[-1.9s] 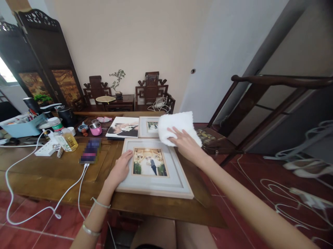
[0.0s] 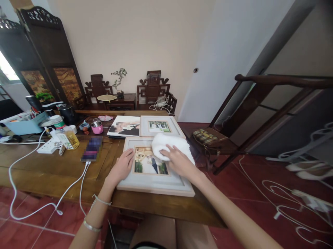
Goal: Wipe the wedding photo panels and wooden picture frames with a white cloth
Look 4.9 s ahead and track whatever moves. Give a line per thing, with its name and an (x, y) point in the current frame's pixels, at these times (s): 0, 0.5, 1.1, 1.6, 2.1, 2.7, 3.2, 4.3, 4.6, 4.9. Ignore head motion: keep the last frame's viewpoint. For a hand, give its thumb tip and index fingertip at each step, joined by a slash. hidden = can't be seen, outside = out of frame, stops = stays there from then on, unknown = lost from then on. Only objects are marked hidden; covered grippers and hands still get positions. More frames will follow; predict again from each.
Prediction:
white fluffy cloth: (171, 147) (179, 176) (168, 141) (177, 178) (168, 146) (174, 180) (168, 139) (162, 149) (163, 182) (163, 144)
right hand: (174, 162)/(159, 152) (186, 194)/(161, 184) (171, 154)/(157, 146) (185, 195)/(161, 192) (172, 159)/(157, 152) (183, 201)/(158, 193) (168, 152)/(156, 145) (166, 163)/(149, 159) (173, 201)/(148, 196) (166, 157)/(150, 151)

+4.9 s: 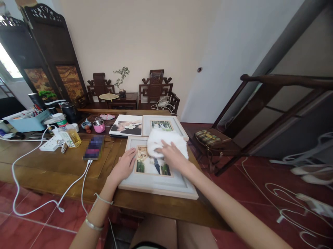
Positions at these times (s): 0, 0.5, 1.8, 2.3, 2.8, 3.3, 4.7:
white fluffy cloth: (167, 144) (165, 177) (175, 150) (153, 142) (174, 144) (181, 172) (171, 146)
right hand: (170, 157)/(154, 151) (175, 196)/(150, 191) (181, 162)/(161, 157) (159, 153)/(144, 151) (180, 156)/(166, 152) (190, 192)/(168, 183) (171, 159)/(158, 153)

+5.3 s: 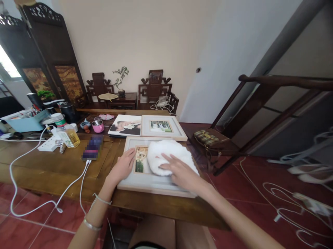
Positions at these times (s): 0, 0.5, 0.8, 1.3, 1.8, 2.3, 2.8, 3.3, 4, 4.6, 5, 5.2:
white fluffy cloth: (170, 158) (169, 159) (167, 173) (166, 145) (172, 174) (167, 143) (166, 170) (160, 157) (160, 140) (166, 152) (149, 151) (151, 167)
left hand: (134, 158)/(138, 150) (134, 158)/(137, 150) (133, 158)/(137, 150) (133, 158)/(137, 150) (134, 159)/(137, 151) (134, 158)/(138, 151) (134, 158)/(138, 151) (134, 158)/(138, 151) (134, 158)/(138, 151) (134, 158)/(138, 151) (131, 152)/(133, 143) (133, 155)/(135, 146)
right hand: (177, 175)/(157, 166) (178, 176)/(156, 171) (184, 191)/(155, 184) (171, 156)/(154, 154) (181, 195)/(156, 185) (169, 158)/(155, 153) (176, 188)/(152, 181) (166, 173)/(146, 169) (158, 153)/(145, 148) (168, 166)/(151, 161) (145, 166)/(130, 162) (159, 184)/(137, 183)

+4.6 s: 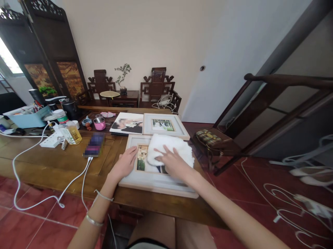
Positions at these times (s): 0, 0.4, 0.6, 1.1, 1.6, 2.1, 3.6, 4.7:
white fluffy cloth: (170, 151) (152, 149) (154, 166) (175, 136) (168, 140) (177, 141) (185, 172) (173, 146)
left hand: (136, 156)/(140, 150) (134, 151)/(136, 142) (136, 153)/(138, 145) (130, 159)/(140, 151) (130, 158)/(141, 152) (133, 156)/(140, 149) (137, 156)/(141, 149) (137, 156)/(142, 149)
right hand: (172, 165)/(154, 159) (148, 165)/(133, 160) (162, 183)/(140, 181) (176, 151)/(162, 144) (172, 151)/(158, 150) (182, 151)/(169, 145) (189, 190)/(168, 179) (172, 160)/(159, 151)

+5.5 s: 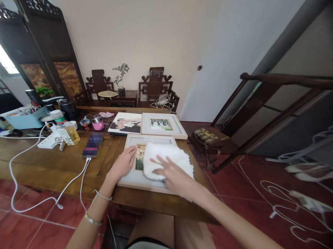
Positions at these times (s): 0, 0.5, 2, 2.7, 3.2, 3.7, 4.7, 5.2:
white fluffy cloth: (166, 162) (165, 152) (163, 155) (162, 181) (150, 144) (176, 158) (179, 145) (189, 172)
left hand: (135, 155)/(139, 149) (135, 155)/(140, 149) (134, 155)/(139, 149) (133, 155)/(138, 148) (134, 151)/(136, 141) (137, 156)/(140, 149) (128, 158)/(137, 148) (128, 159)/(138, 149)
right hand: (172, 180)/(151, 172) (168, 166)/(150, 163) (169, 169)/(148, 163) (173, 202)/(146, 197) (149, 157)/(135, 152) (179, 164)/(163, 167) (183, 152)/(169, 153) (200, 187)/(175, 179)

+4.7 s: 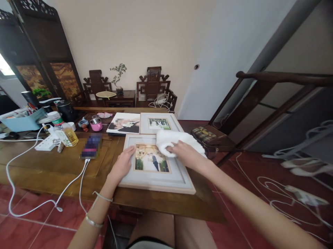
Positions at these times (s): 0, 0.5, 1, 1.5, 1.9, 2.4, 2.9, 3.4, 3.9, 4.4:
white fluffy cloth: (178, 144) (189, 171) (176, 144) (187, 173) (174, 142) (176, 171) (183, 168) (167, 137) (175, 173) (167, 144)
right hand: (182, 151)/(168, 152) (199, 185)/(174, 178) (174, 154)/(163, 150) (191, 188)/(169, 178) (174, 154)/(162, 147) (176, 188)/(158, 183) (192, 186)/(171, 183) (166, 149)/(156, 144) (185, 193)/(159, 185) (168, 158)/(154, 153)

